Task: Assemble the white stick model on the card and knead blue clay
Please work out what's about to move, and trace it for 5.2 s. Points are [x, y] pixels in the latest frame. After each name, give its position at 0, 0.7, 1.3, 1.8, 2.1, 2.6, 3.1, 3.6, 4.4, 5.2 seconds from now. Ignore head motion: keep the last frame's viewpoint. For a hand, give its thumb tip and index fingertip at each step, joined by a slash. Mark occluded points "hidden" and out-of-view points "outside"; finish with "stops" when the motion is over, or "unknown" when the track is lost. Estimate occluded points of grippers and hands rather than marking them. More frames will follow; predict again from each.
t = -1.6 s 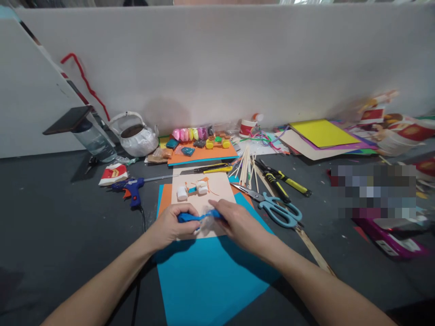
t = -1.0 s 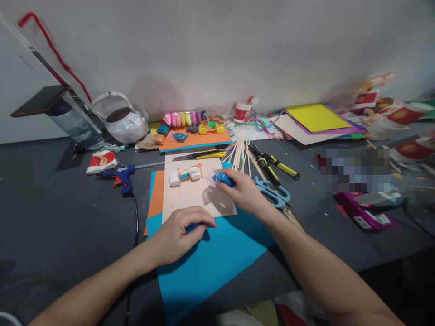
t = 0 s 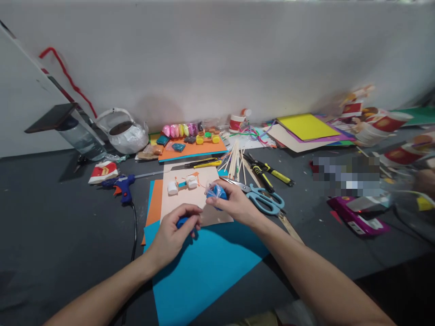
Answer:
blue clay lump: [184, 222] [179, 214] [181, 215] [182, 215] [182, 216] [168, 210] [179, 212] [180, 214] [164, 203] [160, 201]
clear bag of blue clay: [217, 192] [211, 221] [211, 225] [211, 225] [210, 230] [204, 227] [205, 224] [206, 225] [189, 210] [189, 203]
left hand: [198, 215]/[201, 213] [200, 220]/[202, 207] [196, 221]/[207, 215] [200, 225]/[209, 222] [206, 235]/[206, 212] [189, 209]/[176, 217] [181, 199]/[182, 215] [201, 228]/[203, 213] [179, 195]/[178, 201] [174, 188]/[174, 192]
right hand: [205, 199]/[209, 195] [211, 233]/[201, 228] [209, 238]/[201, 231] [204, 241]/[201, 229] [206, 250]/[203, 237] [203, 245]/[197, 236] [201, 244]/[196, 232] [200, 252]/[191, 226] [199, 211]/[200, 213] [190, 214]/[192, 216]

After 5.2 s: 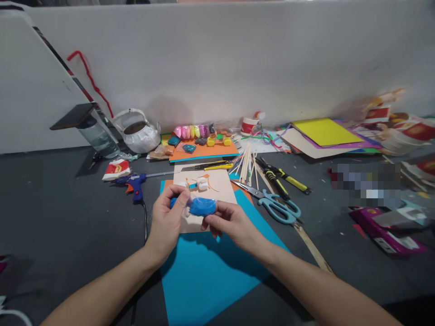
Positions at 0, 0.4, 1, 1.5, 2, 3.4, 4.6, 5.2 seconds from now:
blue clay lump: [173, 203] [179, 206] [186, 210] [188, 215] [184, 214] [191, 213] [192, 214] [193, 217]
clear bag of blue clay: [202, 206] [200, 206] [212, 214] [214, 215] [215, 216] [208, 222] [209, 226] [210, 228]
left hand: [187, 190]/[186, 194] [186, 185]/[182, 193] [206, 204]/[202, 200] [207, 217]/[203, 218] [204, 214]/[198, 222] [205, 216]/[206, 218] [208, 214]/[206, 218] [208, 215]/[207, 222]
right hand: [203, 218]/[204, 220] [206, 214]/[215, 220] [210, 209]/[211, 209] [207, 214]/[210, 218] [210, 209]/[212, 214] [208, 204]/[215, 214] [210, 211]/[215, 219] [209, 212]/[214, 220]

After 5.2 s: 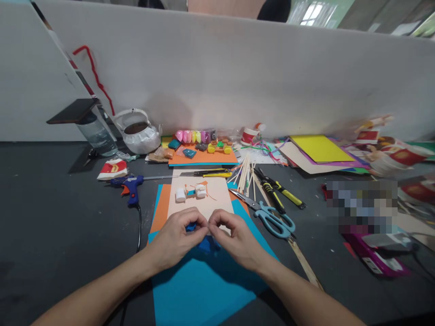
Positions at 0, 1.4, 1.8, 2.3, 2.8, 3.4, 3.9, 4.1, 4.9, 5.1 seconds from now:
blue clay lump: [191, 227] [190, 226] [190, 226] [181, 220] [169, 212] [147, 178] [157, 180] hidden hidden hidden
clear bag of blue clay: [209, 242] [213, 238] [212, 238] [205, 228] [190, 226] [193, 136] [197, 142] stops
left hand: [207, 227]/[205, 234] [207, 226]/[203, 234] [207, 225]/[203, 232] [200, 219]/[196, 225] [189, 209]/[186, 218] [147, 163]/[152, 162] [153, 171]/[158, 164] [161, 180]/[171, 167] [135, 159]/[168, 143] [138, 156]/[166, 142]
right hand: [209, 224]/[213, 233] [208, 224]/[212, 231] [210, 223]/[216, 231] [217, 215]/[221, 219] [186, 208]/[196, 219] [191, 131]/[195, 136] [174, 149]/[173, 144] [133, 200]/[136, 170] [147, 193]/[133, 144] [143, 172]/[135, 130]

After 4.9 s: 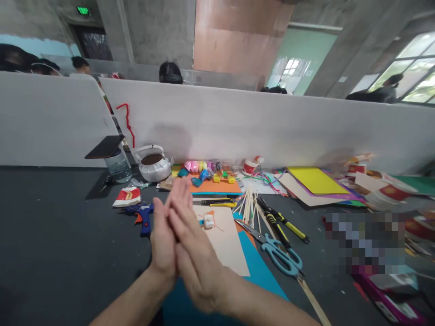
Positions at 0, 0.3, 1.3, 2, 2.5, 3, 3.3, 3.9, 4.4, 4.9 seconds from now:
blue clay lump: hidden hidden [186, 236] [199, 240] [192, 234] [187, 230] [195, 224] [209, 212] [206, 206] [207, 207]
left hand: [164, 198]/[187, 183] [166, 195]/[186, 182] [145, 226]/[174, 183] [162, 267]/[190, 196] [151, 220]/[173, 186] [155, 193]/[175, 182] [195, 197]/[192, 184] [206, 211]/[205, 210] [206, 208]/[204, 203] [206, 208]/[202, 205]
right hand: [180, 230]/[172, 192] [177, 213]/[172, 180] [193, 217]/[191, 174] [213, 202]/[208, 171] [173, 267]/[181, 187] [183, 204]/[183, 220] [188, 199]/[192, 205] [215, 210]/[216, 208] [212, 208]/[205, 205] [211, 207]/[210, 203]

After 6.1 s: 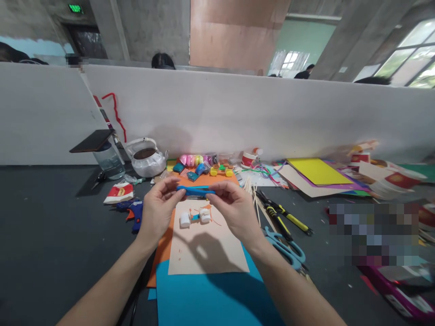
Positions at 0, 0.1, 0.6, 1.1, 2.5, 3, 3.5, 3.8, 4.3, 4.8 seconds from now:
blue clay lump: [196, 190] [192, 192] [199, 196] [201, 191] [195, 200] [205, 203] hidden hidden hidden [193, 234]
left hand: [186, 188]/[180, 182] [187, 191]/[179, 187] [198, 199]/[195, 192] [197, 195]/[193, 192] [201, 197]/[204, 196] [206, 200]/[209, 198] [178, 200]/[206, 192] [178, 201]/[194, 191] [168, 198]/[185, 184] [169, 200]/[194, 186]
right hand: [206, 194]/[208, 191] [200, 200]/[201, 195] [198, 199]/[200, 196] [211, 191]/[213, 193] [197, 204]/[187, 181] [201, 201]/[191, 191] [179, 227]/[174, 194] [183, 228]/[172, 198] [172, 241]/[167, 199] [180, 224]/[185, 183]

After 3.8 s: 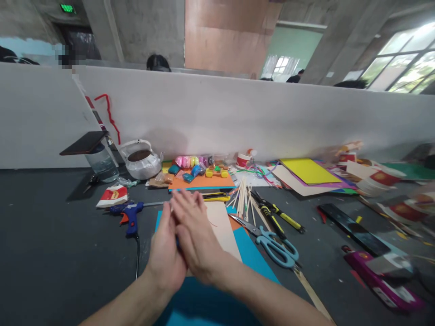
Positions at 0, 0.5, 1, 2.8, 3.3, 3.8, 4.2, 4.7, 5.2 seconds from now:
blue clay lump: hidden hidden [188, 234] [188, 246] [197, 250] [210, 255] [208, 237] [197, 232] [205, 214]
left hand: [173, 202]/[190, 191] [162, 199]/[180, 185] [163, 201]/[189, 187] [178, 206]/[192, 193] unknown
right hand: [178, 229]/[167, 199] [166, 242]/[161, 200] [175, 225]/[180, 183] [166, 233]/[174, 187] [178, 257]/[178, 189] [205, 215]/[206, 180] [219, 191]/[211, 167] [198, 237]/[194, 230] [204, 223]/[199, 211]

